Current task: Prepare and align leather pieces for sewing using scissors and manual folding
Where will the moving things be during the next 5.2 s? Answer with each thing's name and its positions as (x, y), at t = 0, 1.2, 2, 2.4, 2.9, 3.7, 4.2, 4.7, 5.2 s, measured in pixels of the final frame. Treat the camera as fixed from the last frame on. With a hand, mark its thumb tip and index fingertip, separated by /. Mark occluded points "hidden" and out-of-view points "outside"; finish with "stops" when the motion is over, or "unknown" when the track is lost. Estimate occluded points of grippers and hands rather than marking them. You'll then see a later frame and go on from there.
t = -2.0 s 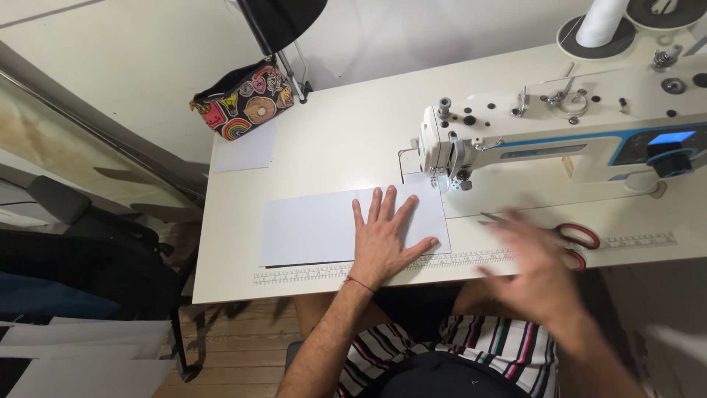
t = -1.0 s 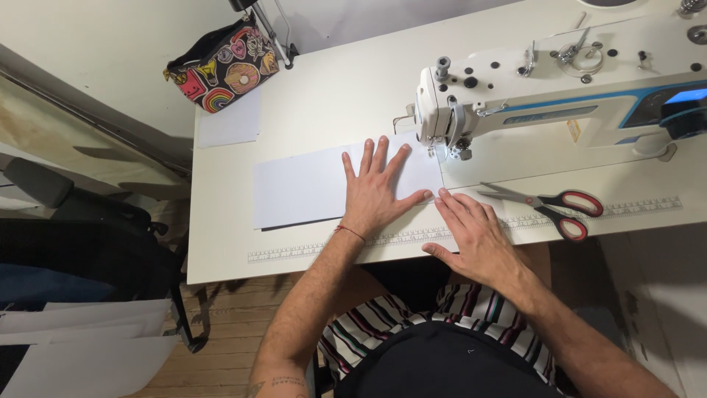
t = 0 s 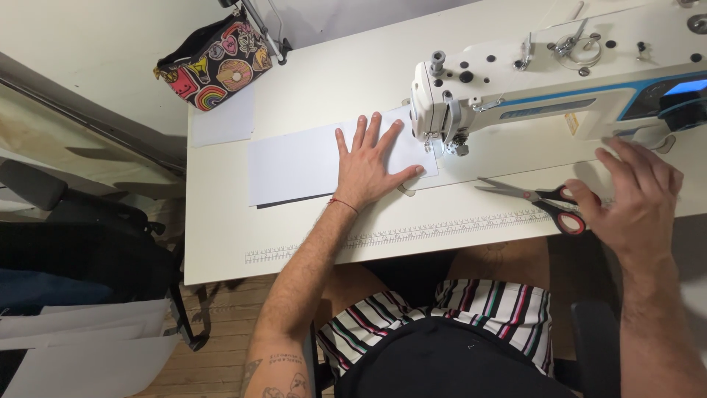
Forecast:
black and white leather panel: (340, 158) (330, 140) (332, 141) (327, 148) (321, 187) (344, 208) (354, 208) (354, 215) (337, 209)
red and black handled scissors: (542, 200) (542, 200) (542, 200) (542, 200) (542, 200) (515, 229) (416, 212) (397, 199) (550, 198)
left hand: (421, 169)/(401, 122) (414, 147)/(396, 102) (415, 144)/(392, 101) (403, 134)/(373, 103) (378, 157)/(340, 132) (374, 185)/(320, 184) (381, 199)/(326, 199) (373, 204)/(319, 196) (340, 213)/(298, 177)
right hand: (569, 180)/(598, 153) (601, 169)/(618, 163) (602, 178)/(614, 168) (611, 180)/(614, 169) (591, 188)/(601, 186) (525, 250)/(537, 232) (415, 190)/(417, 232) (402, 183)/(409, 224) (560, 222)/(574, 199)

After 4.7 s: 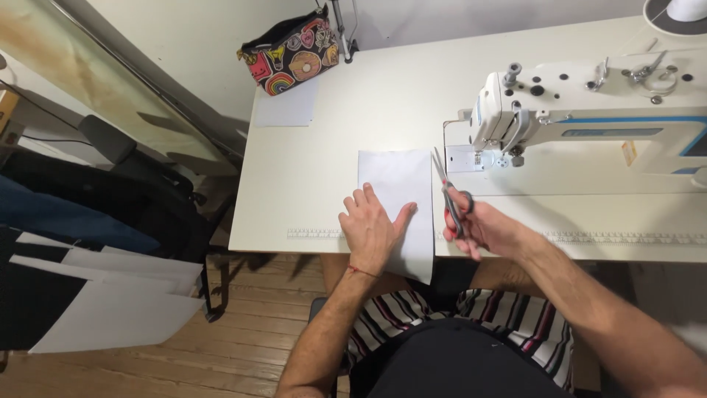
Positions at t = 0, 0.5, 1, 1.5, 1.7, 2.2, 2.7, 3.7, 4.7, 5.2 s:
black and white leather panel: (395, 212) (383, 203) (384, 196) (393, 225) (398, 230) (435, 250) (523, 221) (478, 227) (474, 224) (475, 220)
red and black handled scissors: (452, 197) (594, 225) (664, 245) stops
left hand: (416, 204)/(365, 190) (385, 207)/(352, 168) (343, 261)/(348, 270) (370, 275)/(357, 275) (374, 275)/(354, 266) (302, 284)/(297, 284) (349, 197)/(336, 202) (472, 252)/(477, 212) (477, 252)/(473, 197) (479, 253)/(478, 190)
right hand: (450, 188)/(448, 228) (597, 254)/(614, 234) (578, 244)/(586, 214) (423, 279)/(403, 273) (423, 284)/(410, 283) (576, 243)/(597, 226) outside (659, 242)/(677, 268) (474, 240)/(472, 198) (474, 235)/(474, 189)

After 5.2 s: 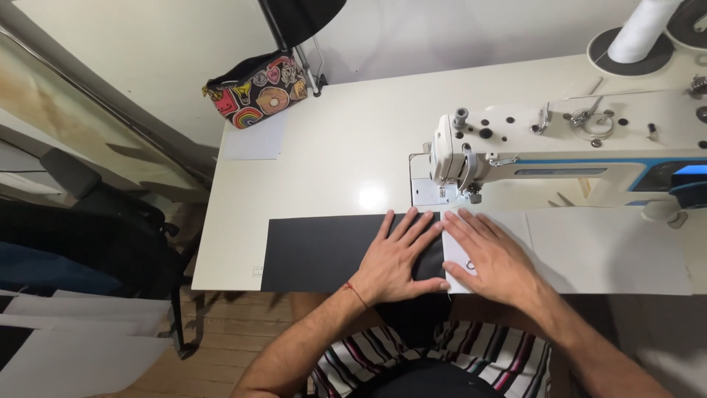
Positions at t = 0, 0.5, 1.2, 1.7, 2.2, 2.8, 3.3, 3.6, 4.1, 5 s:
black and white leather panel: (444, 253) (447, 236) (447, 239) (448, 238) (450, 237) (448, 226) stops
left hand: (447, 287)/(444, 223) (452, 265)/(447, 205) (445, 240)/(432, 196) (449, 249)/(441, 196) (445, 255)/(446, 217) (444, 253)/(449, 212) (444, 253)/(449, 213) (443, 253)/(449, 213) (441, 252)/(447, 214) (447, 237)/(444, 218)
right hand: (445, 267)/(442, 221) (450, 246)/(446, 203) (448, 258)/(445, 213) (450, 257)/(447, 212) (450, 251)/(448, 206) (447, 244)/(447, 201) (446, 243)/(446, 200) (446, 243)/(447, 199) (445, 243)/(446, 199) (459, 231)/(460, 197)

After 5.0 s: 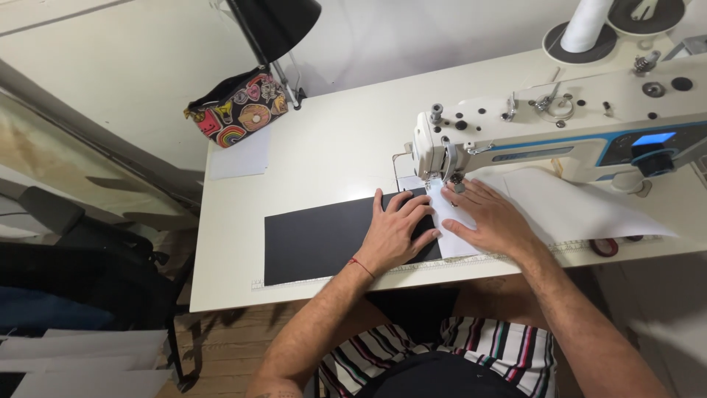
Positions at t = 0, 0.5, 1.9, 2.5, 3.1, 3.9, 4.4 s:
black and white leather panel: (436, 223) (437, 223) (432, 218) (433, 215) (430, 208) (429, 198) (427, 192)
left hand: (437, 231)/(432, 213) (437, 233)/(434, 213) (436, 229)/(432, 209) (437, 228)/(432, 207) (434, 237)/(415, 179) (430, 227)/(414, 168) (429, 220)/(412, 162)
right hand: (448, 224)/(446, 193) (447, 223)/(445, 192) (567, 220)/(596, 198) (461, 222)/(467, 197) (445, 224)/(464, 195) (442, 214)/(467, 191) (442, 212)/(469, 195)

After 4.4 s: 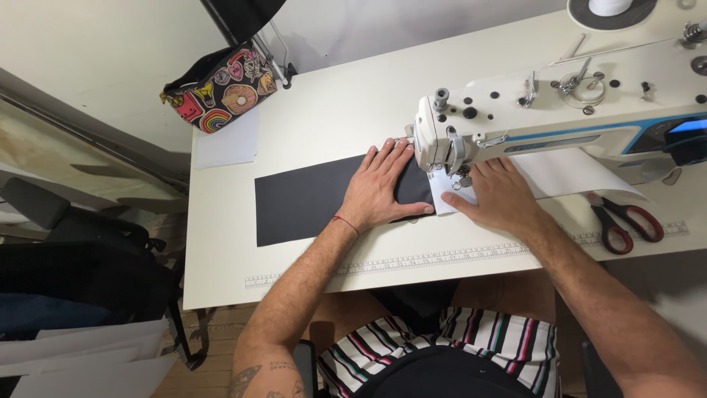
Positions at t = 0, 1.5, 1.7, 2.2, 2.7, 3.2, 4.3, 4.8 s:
black and white leather panel: (430, 179) (422, 165) (419, 165) (410, 157) (409, 153) (410, 152) (410, 145) (398, 141)
left hand: (432, 211)/(414, 147) (429, 195)/(415, 136) (428, 191)/(422, 144) (423, 184)/(419, 137) (422, 177)/(418, 132) (423, 179)/(419, 134) (418, 166)/(411, 125) (413, 161)/(394, 124)
right hand: (445, 201)/(475, 180) (445, 181)/(483, 195) (448, 183)/(485, 195) (598, 201)/(631, 180) (588, 217)/(620, 191) (584, 221)/(619, 194) (615, 234)/(640, 219) (621, 241)/(644, 227)

